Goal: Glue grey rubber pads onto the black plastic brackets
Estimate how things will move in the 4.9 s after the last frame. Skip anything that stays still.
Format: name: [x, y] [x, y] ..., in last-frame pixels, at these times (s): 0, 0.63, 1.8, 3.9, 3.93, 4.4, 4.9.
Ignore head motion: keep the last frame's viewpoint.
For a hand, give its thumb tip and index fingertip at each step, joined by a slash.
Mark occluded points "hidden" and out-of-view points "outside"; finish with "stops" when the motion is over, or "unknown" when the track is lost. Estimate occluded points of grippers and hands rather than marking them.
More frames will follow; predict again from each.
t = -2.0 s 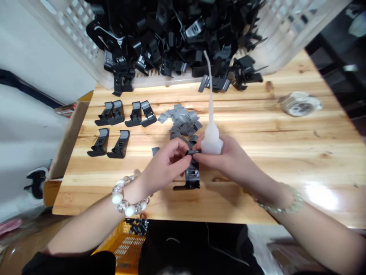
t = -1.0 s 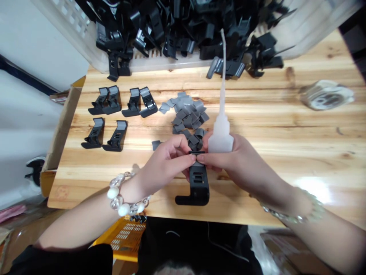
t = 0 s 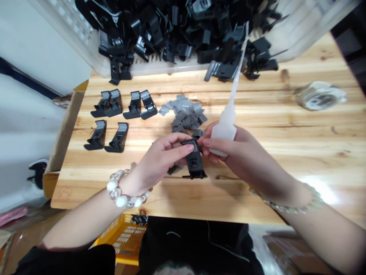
white glue bottle with long nozzle: [224, 131] [246, 111] [251, 111] [241, 117] [240, 117] [240, 115] [234, 115]
black bracket with grey pad: [194, 160] [161, 146] [134, 145] [134, 145] [134, 145] [134, 145] [122, 124]
bunch of black brackets with grey pads: [115, 104] [115, 104] [118, 104] [99, 234] [99, 234] hidden hidden
black bracket with grey pad: [97, 136] [97, 136] [97, 136] [97, 136] [97, 136] [97, 136] [90, 120]
black bracket with grey pad: [118, 138] [118, 138] [118, 138] [118, 138] [118, 138] [118, 138] [111, 120]
left hand: [197, 146]/[196, 143] [165, 134]/[162, 135] [128, 116]/[116, 100] [88, 246]/[91, 223] [90, 244]/[93, 222] [106, 181]/[99, 155] [129, 132]/[123, 117]
right hand: [201, 141]/[205, 139] [218, 120]/[226, 122] [220, 121]/[226, 121] [214, 132]/[220, 124] [214, 132]/[219, 124] [213, 129]/[220, 123] [212, 127]/[218, 127]

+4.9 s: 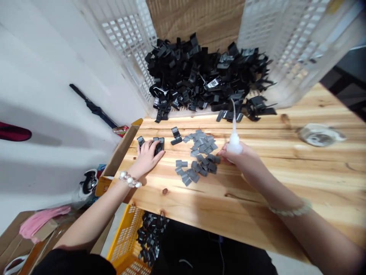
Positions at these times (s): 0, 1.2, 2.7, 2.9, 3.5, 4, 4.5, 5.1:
white glue bottle with long nozzle: [234, 144] [235, 144] [231, 147] [226, 151] [223, 152] [223, 153] [225, 152] [216, 157]
black bracket with grey pad: [160, 146] [164, 136] stops
black bracket with grey pad: [141, 142] hidden [148, 133] stops
black bracket with grey pad: [153, 143] [158, 134] stops
black plastic bracket: [160, 116] [161, 116] [186, 155] [193, 160] [198, 165] [195, 165] [199, 166] [200, 164]
left hand: [163, 151]/[160, 142] [166, 110]/[163, 108] [188, 140]/[189, 148] [195, 146]/[198, 156] [208, 161]/[204, 163] [205, 162]/[202, 163] [205, 161]/[205, 162] [205, 165]/[206, 158]
right hand: [219, 151]/[224, 152] [220, 150]/[226, 150] [216, 153]/[221, 149] [216, 159]/[219, 154] [207, 166]/[215, 155] [206, 164]/[214, 156] [208, 160]/[216, 155] [199, 165]/[209, 164]

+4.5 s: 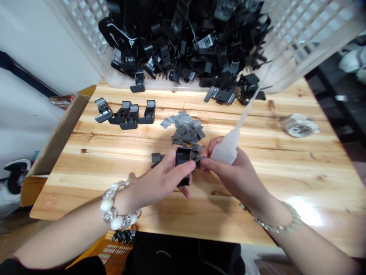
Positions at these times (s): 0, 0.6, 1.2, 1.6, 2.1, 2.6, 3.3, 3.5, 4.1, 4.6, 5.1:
white glue bottle with long nozzle: [226, 149] [212, 156] [248, 126] [264, 109] [274, 116] [277, 129] [275, 131] [274, 131] [275, 130] [276, 130] [281, 131]
black plastic bracket: [184, 163] [185, 160] [183, 154] [190, 156] [190, 158] [190, 161] stops
grey rubber pad: [198, 161] [190, 165] [185, 152] [189, 157] [190, 160] stops
left hand: [196, 161]/[193, 159] [196, 167]/[194, 153] [189, 153]/[185, 158] [194, 159]/[190, 159] [195, 162]/[192, 165] [194, 164]/[195, 165] [193, 164]/[194, 166] [194, 164]/[194, 166] [195, 164]/[194, 167] [195, 165]/[194, 166] [194, 164]/[194, 169]
right hand: [201, 161]/[211, 152] [190, 169]/[201, 164] [257, 111]/[230, 117] [263, 111]/[265, 111] [281, 107]/[284, 125] [273, 126]/[279, 128] [265, 129]/[273, 127] [264, 129]/[272, 128] [265, 129]/[272, 129] [269, 127]/[276, 128] [270, 128]/[278, 128]

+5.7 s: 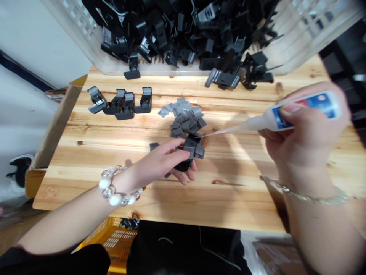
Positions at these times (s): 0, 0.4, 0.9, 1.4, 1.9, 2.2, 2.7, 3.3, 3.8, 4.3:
white glue bottle with long nozzle: [295, 112] [295, 113] [295, 106] [240, 127] [219, 143] [222, 144] [230, 139] [224, 145] [225, 145] [227, 138]
black plastic bracket: [189, 150] [189, 151] [186, 147] [186, 143] [190, 148] [192, 149] [194, 154] [193, 155] [196, 156] [197, 160]
grey rubber pad: [189, 150] [189, 151] [186, 148] [187, 145] [192, 149] [195, 150] [199, 145] [197, 147] [199, 144] [200, 149]
left hand: [192, 153]/[194, 159] [193, 153]/[193, 159] [191, 149]/[192, 153] [193, 148]/[193, 145] [198, 153]/[195, 148] [198, 154]/[196, 150] [198, 157]/[196, 156] [198, 159]/[197, 157] [200, 159]/[199, 155] [201, 166]/[204, 161]
right hand: [283, 110]/[290, 106] [281, 113]/[291, 106] [289, 101]/[305, 105] [216, 146]/[223, 130] [199, 149]/[200, 148] [201, 147]/[205, 150] [203, 143]/[208, 145] [204, 146]/[207, 145] [203, 147]/[210, 143] [199, 151]/[210, 143]

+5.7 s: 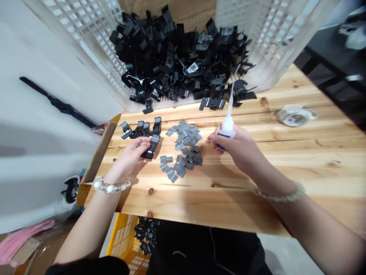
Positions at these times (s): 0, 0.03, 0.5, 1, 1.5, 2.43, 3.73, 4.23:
white glue bottle with long nozzle: [226, 132] [226, 133] [223, 133] [222, 134] [211, 132] hidden [208, 144] [205, 145]
black plastic bracket: [152, 147] [153, 149] [144, 160] stops
grey rubber pad: [156, 139] [157, 141] [149, 152] stops
black plastic bracket: [148, 106] [148, 106] [148, 106] [146, 105] [149, 103] [179, 140] [183, 154] [182, 156]
left hand: [152, 143]/[152, 141] [152, 145]/[152, 142] [133, 158]/[136, 152] [150, 109]/[146, 108] [155, 106]/[147, 101] [179, 145]/[181, 142] [190, 159]/[190, 159] [190, 162]/[189, 162]
right hand: [208, 137]/[215, 136] [208, 137]/[215, 136] [206, 140]/[215, 140] [206, 139]/[213, 138] [204, 139]/[206, 136] unknown

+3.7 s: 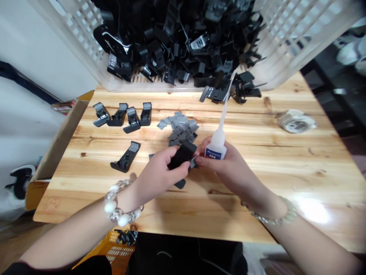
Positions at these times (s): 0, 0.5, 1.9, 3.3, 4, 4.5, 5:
white glue bottle with long nozzle: [216, 147] [213, 149] [211, 155] [222, 146] [228, 146] [233, 144] [229, 143]
black plastic bracket: [182, 157] [181, 161] [182, 158] [188, 162] [186, 153] [190, 156] [190, 159]
grey rubber pad: [193, 162] [192, 167] [196, 161] [198, 155] [205, 149] [209, 151] [204, 153]
left hand: [191, 164]/[190, 163] [192, 170]/[190, 169] [193, 164]/[193, 156] [192, 166]/[198, 156] [183, 155]/[193, 143] [184, 152]/[196, 149] [199, 177]/[192, 139]
right hand: [195, 160]/[204, 150] [193, 164]/[201, 152] [196, 163]/[201, 154] [202, 154]/[208, 146] [205, 150]/[215, 145] [208, 152]/[219, 147] [204, 156]/[212, 148]

